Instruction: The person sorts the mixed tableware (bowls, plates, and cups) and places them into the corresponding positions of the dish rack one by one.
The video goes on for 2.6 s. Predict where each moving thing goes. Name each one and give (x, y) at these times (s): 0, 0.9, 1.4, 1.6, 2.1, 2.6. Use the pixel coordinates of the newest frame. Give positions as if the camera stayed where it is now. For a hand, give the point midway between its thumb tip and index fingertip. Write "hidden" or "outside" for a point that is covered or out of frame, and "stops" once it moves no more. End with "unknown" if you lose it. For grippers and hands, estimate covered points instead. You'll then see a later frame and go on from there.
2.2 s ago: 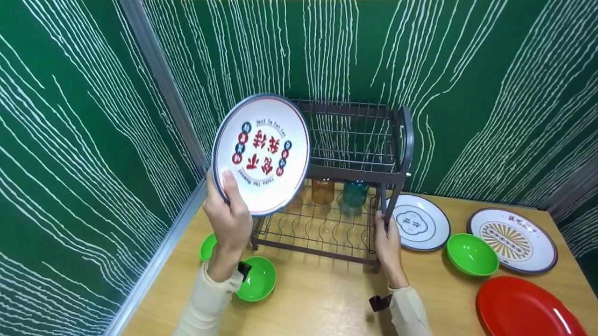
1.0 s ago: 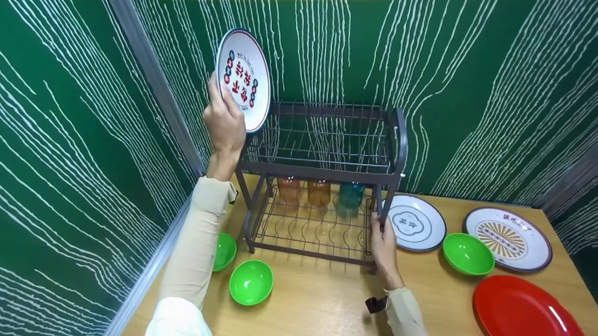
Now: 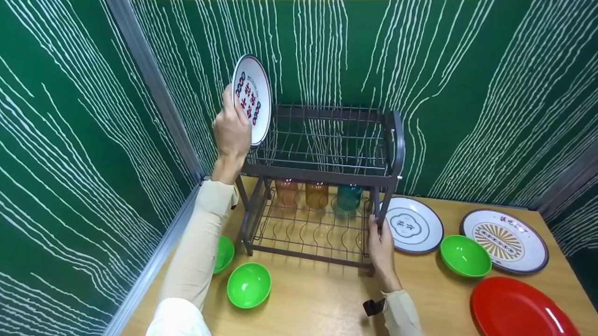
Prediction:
left hand: (246, 91) (248, 92) (243, 90) (239, 89) (253, 113) (282, 145)
right hand: (383, 218) (383, 218) (383, 218) (383, 218) (383, 221) (400, 231)

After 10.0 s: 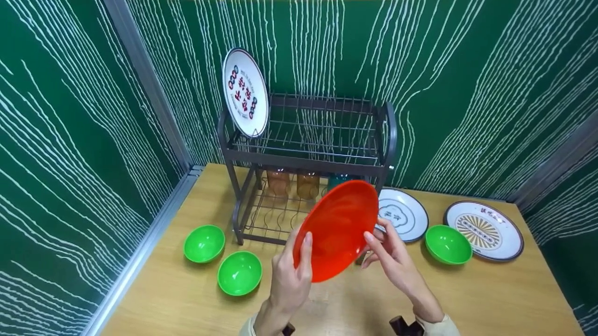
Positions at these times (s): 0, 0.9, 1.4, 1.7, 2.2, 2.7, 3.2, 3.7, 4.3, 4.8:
red plate: (336, 231) (307, 158) (296, 119) (288, 104) (276, 85) (262, 59) (261, 69) (266, 78) (270, 88) (272, 93)
left hand: (325, 229) (296, 169) (286, 131) (279, 113) (269, 92) (257, 64) (261, 67) (269, 77) (273, 83) (271, 84)
right hand: (378, 227) (388, 219) (379, 211) (375, 211) stops

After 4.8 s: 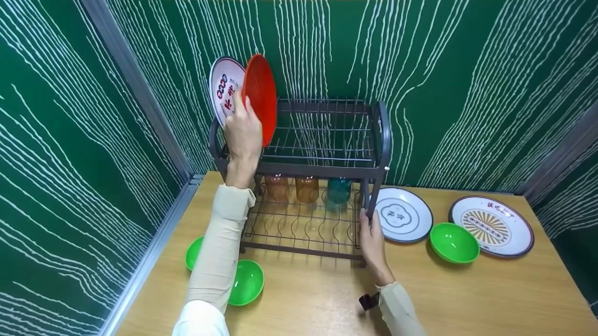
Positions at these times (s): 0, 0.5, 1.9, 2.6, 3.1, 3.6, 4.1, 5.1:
left hand: (260, 91) (250, 94) (269, 122) (296, 163) (316, 190) (335, 212) (349, 228) (374, 264)
right hand: (373, 211) (373, 210) (389, 217) (420, 222) (451, 223) (480, 226) (499, 228) (520, 231)

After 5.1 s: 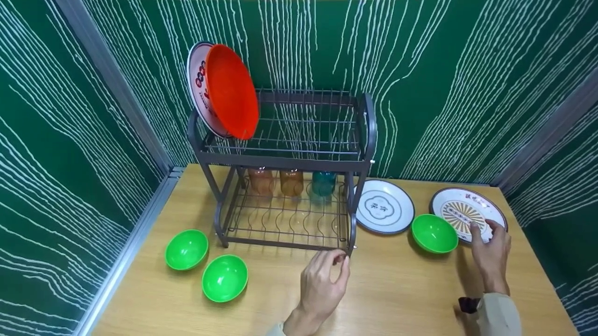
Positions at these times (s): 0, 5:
left hand: (359, 256) (409, 265)

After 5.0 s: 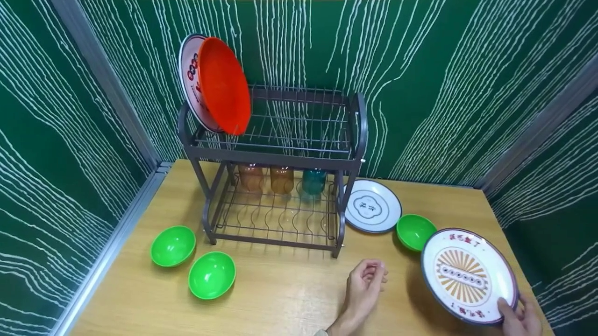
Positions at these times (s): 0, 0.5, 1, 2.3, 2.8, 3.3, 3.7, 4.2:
white plate with orange sunburst pattern: hidden hidden (436, 282) (419, 281) (401, 277) (382, 273) (361, 265) (337, 252)
left hand: (396, 263) (408, 254) (420, 254) (402, 257) (386, 256) (370, 256) (350, 250) (327, 240)

